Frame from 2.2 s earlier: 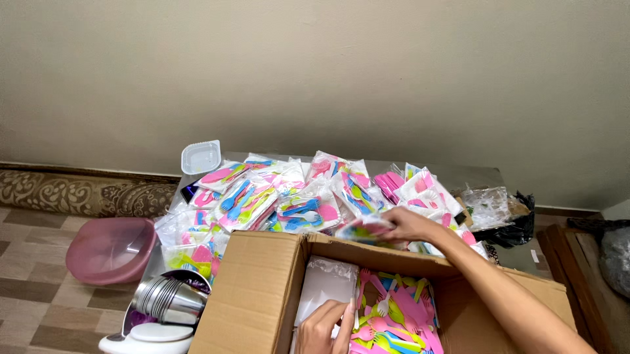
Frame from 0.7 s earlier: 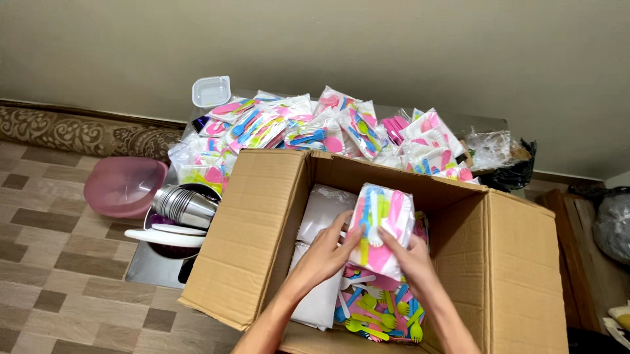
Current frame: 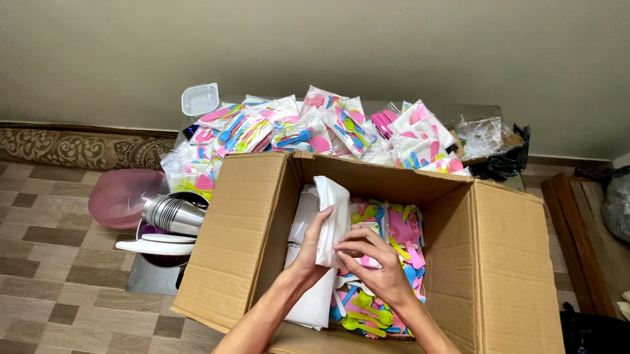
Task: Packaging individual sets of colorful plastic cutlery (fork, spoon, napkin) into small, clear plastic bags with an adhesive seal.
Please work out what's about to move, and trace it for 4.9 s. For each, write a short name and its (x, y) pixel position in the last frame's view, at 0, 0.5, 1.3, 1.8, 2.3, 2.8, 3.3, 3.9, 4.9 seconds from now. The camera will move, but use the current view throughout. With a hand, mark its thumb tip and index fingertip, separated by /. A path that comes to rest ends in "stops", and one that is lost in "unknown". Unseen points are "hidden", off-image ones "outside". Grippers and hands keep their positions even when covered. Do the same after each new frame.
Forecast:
clear cutlery packet with white napkin: (332, 222) (342, 226) (330, 226) (322, 227) (319, 226) (319, 228) (324, 227) (362, 205) (394, 270)
bunch of colorful plastic cutlery: hidden hidden hidden hidden hidden hidden hidden (351, 210) (386, 306)
left hand: (329, 208)/(360, 226) (345, 217)/(352, 210) (333, 215)/(336, 225) (319, 210)/(332, 228) (310, 211)/(321, 227) (310, 207)/(323, 219) (318, 206)/(318, 224) (308, 190)/(320, 190) (333, 276)/(334, 280)
right hand: (342, 255)/(335, 249) (342, 250)/(342, 245) (349, 244)/(347, 251) (357, 241)/(354, 245) (362, 246)/(358, 248) (381, 236)/(373, 236) (337, 259)/(344, 254) (400, 228)/(397, 214) (440, 269)/(434, 263)

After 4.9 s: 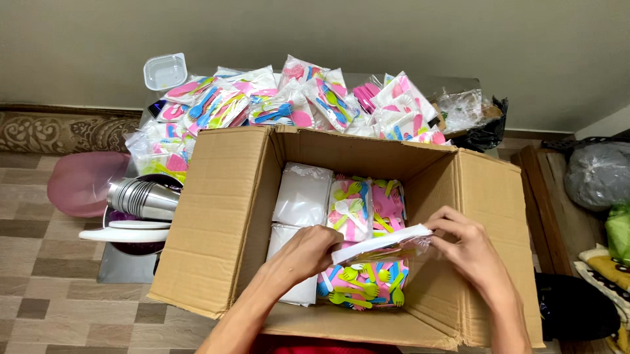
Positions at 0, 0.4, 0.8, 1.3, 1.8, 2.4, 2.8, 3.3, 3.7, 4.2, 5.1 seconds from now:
clear cutlery packet with white napkin: (382, 244) (353, 253) (327, 262) (358, 273) (362, 266) (341, 186) (333, 173) (335, 176) (346, 183) (352, 224) (337, 240)
small white rectangular paper plate: hidden (389, 239) (392, 231) (399, 230) (401, 229) (378, 230) (295, 264) (281, 274) (286, 269) stops
left hand: (321, 254)/(322, 257) (292, 263)/(295, 259) (317, 280)/(303, 275) (358, 265)/(339, 270) (344, 253)/(332, 260) (286, 182)/(296, 169) (272, 181)/(282, 173) (277, 181)/(285, 172) (299, 184)/(311, 186) (334, 206)/(334, 187) (322, 194)/(324, 193)
right hand: (427, 240)/(421, 235) (426, 234)/(421, 226) (425, 230)/(424, 221) (427, 228)/(426, 219) (427, 228)/(425, 221) (408, 204)/(400, 195) (293, 230)/(292, 219) (276, 247)/(280, 239) (357, 202)/(361, 142) (372, 195)/(377, 187) (365, 201)/(365, 201)

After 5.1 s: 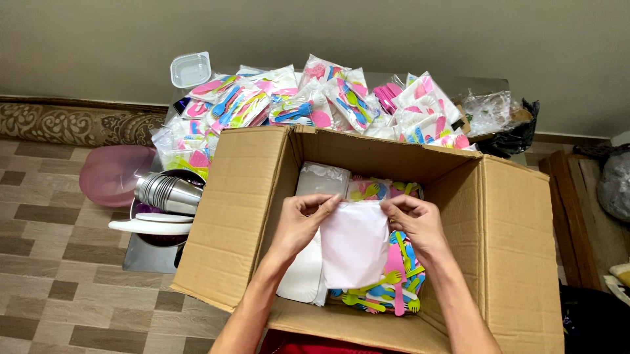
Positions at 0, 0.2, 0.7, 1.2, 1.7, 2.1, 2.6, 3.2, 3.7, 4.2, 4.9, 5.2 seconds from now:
clear cutlery packet with white napkin: (353, 243) (356, 244) (353, 244) (350, 238) (348, 231) (344, 222) (352, 208) (355, 210) (348, 232) (351, 240) (348, 240) (344, 233)
left hand: (339, 196)/(342, 195) (342, 196)/(343, 195) (344, 209)/(342, 188) (327, 200)/(322, 190) (316, 182)/(331, 196) (327, 195)/(329, 197) (339, 197)/(344, 199) (340, 198)/(347, 196) (330, 193)/(330, 190) (332, 198)/(322, 191) (334, 198)/(332, 194) (327, 193)/(326, 190)
right hand: (383, 204)/(383, 204) (381, 201)/(385, 213) (375, 207)/(377, 197) (381, 208)/(384, 202) (378, 214)/(383, 215) (380, 206)/(386, 188) (385, 199)/(379, 206) (382, 203)/(380, 200) (384, 203)/(383, 199) (383, 204)/(386, 198) (378, 204)/(388, 192) (377, 202)/(381, 190)

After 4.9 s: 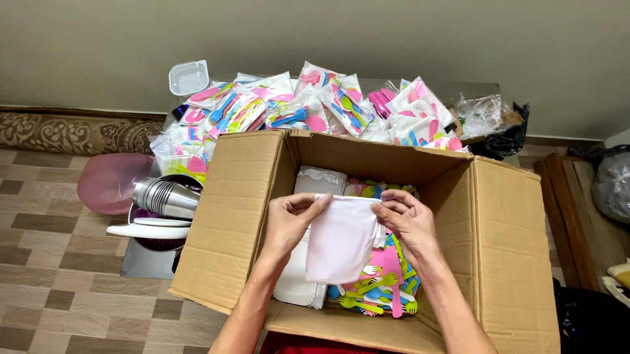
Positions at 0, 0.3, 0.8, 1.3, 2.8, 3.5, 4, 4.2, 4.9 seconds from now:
clear cutlery packet with white napkin: (342, 238) (338, 232) (331, 241) (302, 268) stops
clear packet of colorful cutlery: (379, 234) (379, 234) (379, 234) (379, 234) (354, 211) (318, 191) (315, 212) (318, 215) (332, 210)
left hand: (329, 199)/(327, 195) (323, 194)/(321, 191) (299, 184)/(300, 177) (300, 183)/(303, 177) (340, 239)/(333, 244) (351, 180)/(361, 178) (358, 183)/(367, 208) (351, 181)/(366, 202) (348, 183)/(355, 212)
right hand: (373, 205)/(383, 194) (372, 203)/(375, 192) (355, 228)/(360, 224) (319, 256)/(327, 255) (369, 218)/(376, 227) (354, 225)/(347, 209) (350, 229)/(348, 211) (348, 230)/(345, 217) (342, 235)/(340, 213)

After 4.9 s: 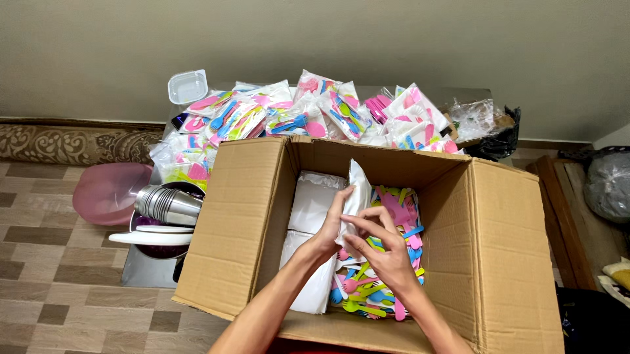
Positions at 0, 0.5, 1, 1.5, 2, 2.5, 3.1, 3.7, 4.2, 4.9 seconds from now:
clear packet of colorful cutlery: (354, 205) (357, 200) (356, 201) (354, 198) (359, 204) (357, 204) (361, 207) (351, 204) (347, 197) (344, 193)
left hand: (350, 187)/(358, 215) (373, 193)/(361, 191) (370, 189)/(355, 193) (368, 176)/(354, 193) (370, 182)/(357, 196) (374, 184)/(358, 198) (383, 199)/(353, 202) (355, 191)/(366, 208) (345, 180)/(364, 192) (346, 192)/(364, 181)
right hand: (347, 237)/(344, 216) (353, 227)/(351, 220) (354, 227)/(353, 221) (358, 222)/(352, 209) (360, 222)/(355, 216) (364, 218)/(359, 217) (359, 225)/(358, 221) (358, 224)/(355, 216) (362, 220)/(359, 213) (374, 216)/(373, 216)

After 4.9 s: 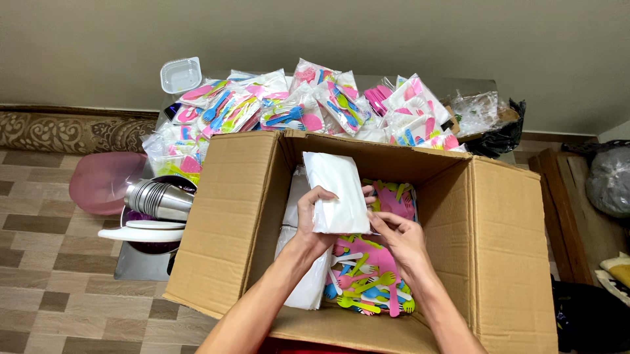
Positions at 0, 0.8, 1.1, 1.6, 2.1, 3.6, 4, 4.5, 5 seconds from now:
clear packet of colorful cutlery: (337, 194) (329, 197) (324, 200) (328, 198) (328, 201) (316, 198) (322, 200) (380, 188) (392, 205)
left hand: (340, 192)/(359, 179) (330, 197)/(343, 187) (328, 199)/(341, 191) (336, 197)/(351, 193) (338, 200)/(346, 199) (311, 189)/(334, 187) (325, 182)/(330, 198) (326, 169)/(330, 172) (332, 175)/(341, 196)
right hand: (369, 215)/(368, 214) (373, 212)/(369, 217) (370, 217)/(366, 221) (370, 210)/(369, 198) (353, 227)/(357, 230) (357, 258)/(354, 250) (343, 236)/(345, 222) (415, 202)/(412, 194) (417, 221)/(425, 200)

